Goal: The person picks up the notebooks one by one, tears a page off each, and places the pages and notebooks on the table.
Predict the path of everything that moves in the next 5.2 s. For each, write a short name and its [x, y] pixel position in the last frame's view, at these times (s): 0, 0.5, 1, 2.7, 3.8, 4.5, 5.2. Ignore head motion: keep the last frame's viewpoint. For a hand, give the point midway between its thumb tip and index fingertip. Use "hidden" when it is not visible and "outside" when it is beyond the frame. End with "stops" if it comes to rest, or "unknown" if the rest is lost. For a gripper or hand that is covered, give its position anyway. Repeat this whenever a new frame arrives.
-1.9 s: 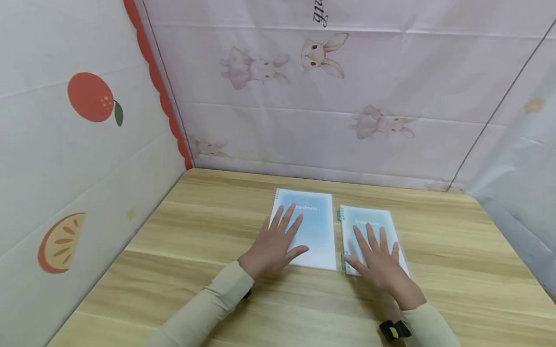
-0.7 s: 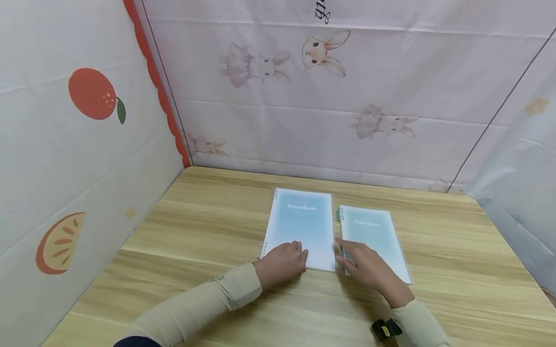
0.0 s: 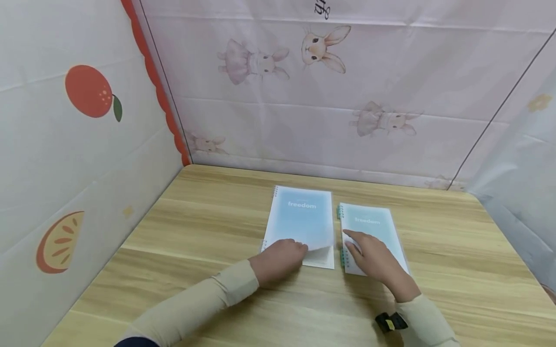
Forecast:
large blue spiral notebook: [300, 227] [304, 234] [295, 235] [275, 242] stops
left hand: [296, 255] [282, 243] [251, 235] [195, 256] [236, 213] [239, 212] [221, 211]
right hand: [340, 238] [314, 253] [311, 261] [314, 249] [287, 220] [284, 220] [277, 216]

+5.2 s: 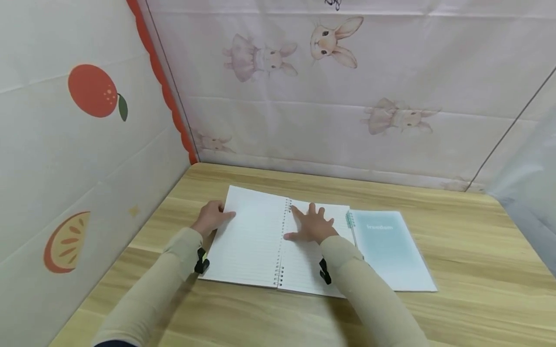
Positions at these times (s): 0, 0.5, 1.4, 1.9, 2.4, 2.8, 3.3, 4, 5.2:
left hand: [226, 214] [231, 211] [231, 208] [231, 208] [228, 211] [223, 219] [215, 258] stops

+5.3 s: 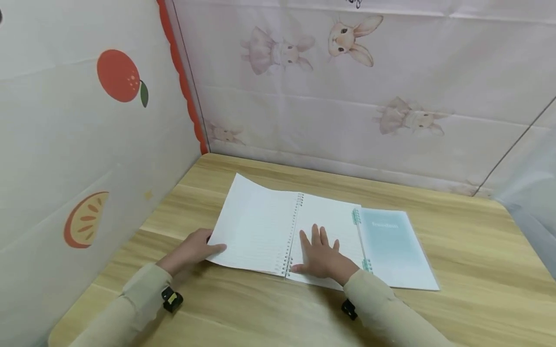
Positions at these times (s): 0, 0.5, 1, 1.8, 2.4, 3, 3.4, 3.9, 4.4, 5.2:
small teal spiral notebook: [396, 248] [396, 248] [396, 248] [396, 248] [391, 246] [417, 272] stops
large white notebook page: [255, 227] [211, 209] [206, 208] [197, 203] stops
left hand: [219, 242] [177, 223] [189, 213] [221, 222] [304, 264] [300, 268] [363, 288] [419, 314] [427, 318] [434, 289]

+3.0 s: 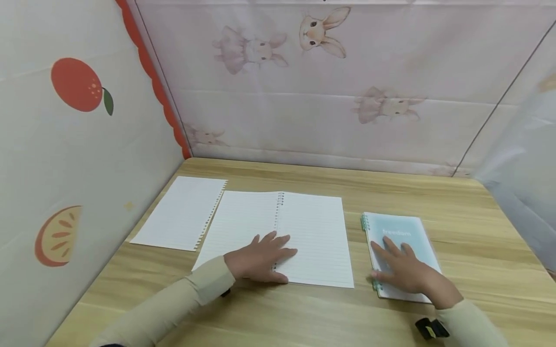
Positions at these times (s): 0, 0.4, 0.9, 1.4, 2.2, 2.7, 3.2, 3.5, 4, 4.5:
small teal spiral notebook: [404, 254] [408, 256] [407, 256] [408, 256] [407, 254] [401, 254] [382, 253] stops
left hand: [290, 264] [354, 276] [409, 296] [417, 299] [421, 269] [381, 272] [335, 299] [333, 302] [361, 258] [369, 250]
right hand: [367, 255] [415, 232] [443, 244] [444, 248] [417, 275] [422, 277] [427, 277] [428, 277] [429, 243] [423, 238]

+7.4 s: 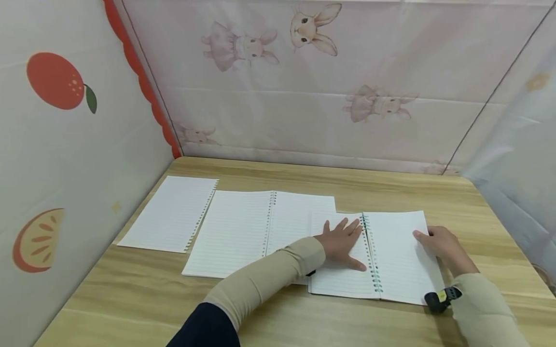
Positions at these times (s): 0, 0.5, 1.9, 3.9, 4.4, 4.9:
small white notebook page: [408, 255] hidden [411, 255] hidden hidden [472, 253]

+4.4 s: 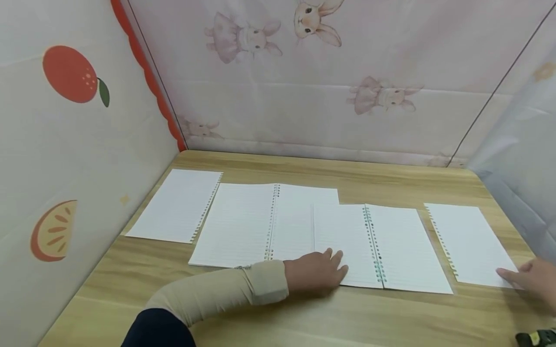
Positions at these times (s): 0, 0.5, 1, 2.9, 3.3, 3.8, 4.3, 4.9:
small teal spiral notebook: [374, 245] [374, 246] [373, 244] [401, 246] stops
left hand: [335, 270] [335, 269] [347, 253] [380, 293] [365, 285] [266, 247] [203, 261] [206, 250]

